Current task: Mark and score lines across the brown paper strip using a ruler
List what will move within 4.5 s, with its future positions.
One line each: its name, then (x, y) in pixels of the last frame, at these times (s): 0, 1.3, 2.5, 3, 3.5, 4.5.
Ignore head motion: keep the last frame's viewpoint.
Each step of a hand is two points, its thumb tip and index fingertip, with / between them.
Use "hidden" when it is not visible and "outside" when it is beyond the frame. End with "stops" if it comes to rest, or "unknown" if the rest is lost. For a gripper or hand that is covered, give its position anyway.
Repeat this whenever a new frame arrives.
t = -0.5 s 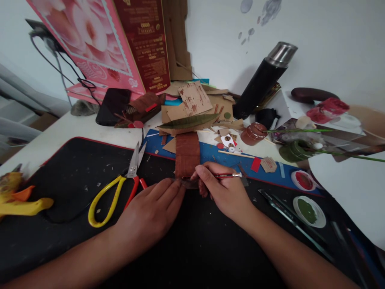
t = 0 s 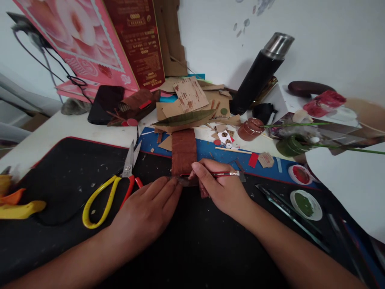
red pencil: (217, 174) (226, 168) (221, 171) (222, 170) (232, 163) (235, 162)
right hand: (192, 163)/(191, 180) (207, 156)/(205, 176) (200, 160)/(197, 178) (206, 157)/(200, 175) (215, 148)/(210, 166) (218, 147)/(212, 168)

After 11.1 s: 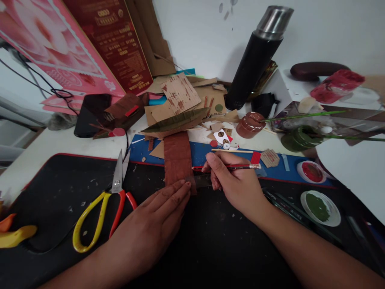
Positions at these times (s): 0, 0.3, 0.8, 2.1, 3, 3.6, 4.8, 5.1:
red pencil: (227, 166) (228, 167) (229, 168) (213, 184) (212, 185) (215, 177) (216, 173) (219, 176)
clear plastic ruler: (194, 181) (195, 182) (194, 183) (182, 193) (177, 188) (178, 188) (179, 187) (179, 192)
left hand: (175, 215)/(194, 194) (177, 215)/(193, 196) (174, 214)/(191, 196) (160, 221)/(173, 204) (161, 217)/(172, 196) (160, 217)/(173, 195) (160, 217)/(171, 196) (161, 222)/(175, 205)
right hand: (207, 154)/(205, 172) (207, 154)/(205, 173) (210, 155)/(206, 172) (193, 182)/(190, 179) (194, 179)/(190, 182) (197, 171)/(192, 174) (196, 166)/(194, 176) (197, 168)/(196, 180)

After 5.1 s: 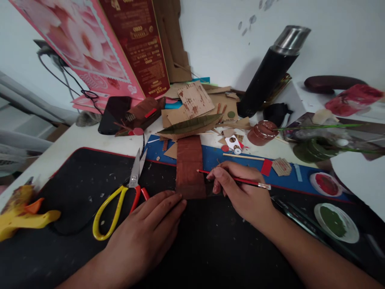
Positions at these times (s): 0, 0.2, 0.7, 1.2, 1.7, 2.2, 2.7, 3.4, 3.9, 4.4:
clear plastic ruler: (192, 191) (193, 196) (195, 198) stops

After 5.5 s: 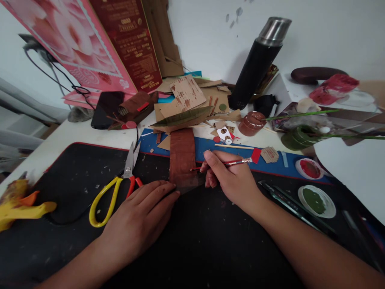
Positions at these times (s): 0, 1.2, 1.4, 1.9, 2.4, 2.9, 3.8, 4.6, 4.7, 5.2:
red pencil: (223, 165) (223, 166) (223, 164) (221, 163) (221, 163) (221, 164) (220, 164) (216, 168) (209, 171) (227, 158)
right hand: (205, 151)/(203, 172) (204, 152)/(203, 173) (206, 151)/(203, 171) (205, 150)/(201, 168) (204, 151)/(200, 169) (204, 151)/(201, 169) (204, 152)/(200, 169) (198, 157)/(195, 172) (193, 162)/(190, 175) (213, 144)/(207, 160)

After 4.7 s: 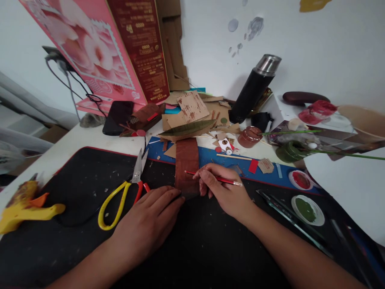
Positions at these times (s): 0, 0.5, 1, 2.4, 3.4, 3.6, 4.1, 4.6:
red pencil: (215, 178) (230, 167) (231, 169) (233, 164) (234, 156) (234, 156) (232, 157) (231, 158)
clear plastic ruler: (190, 191) (195, 189) (201, 194) (210, 178) stops
left hand: (174, 209)/(185, 200) (176, 208)/(185, 198) (195, 216)/(193, 193) (190, 193)/(198, 185) (189, 199)/(199, 191) stops
right hand: (201, 170)/(197, 182) (218, 155)/(212, 168) (219, 157)/(212, 170) (220, 153)/(215, 166) (222, 144)/(215, 155) (222, 144)/(215, 155) (220, 145)/(214, 158) (218, 147)/(212, 160)

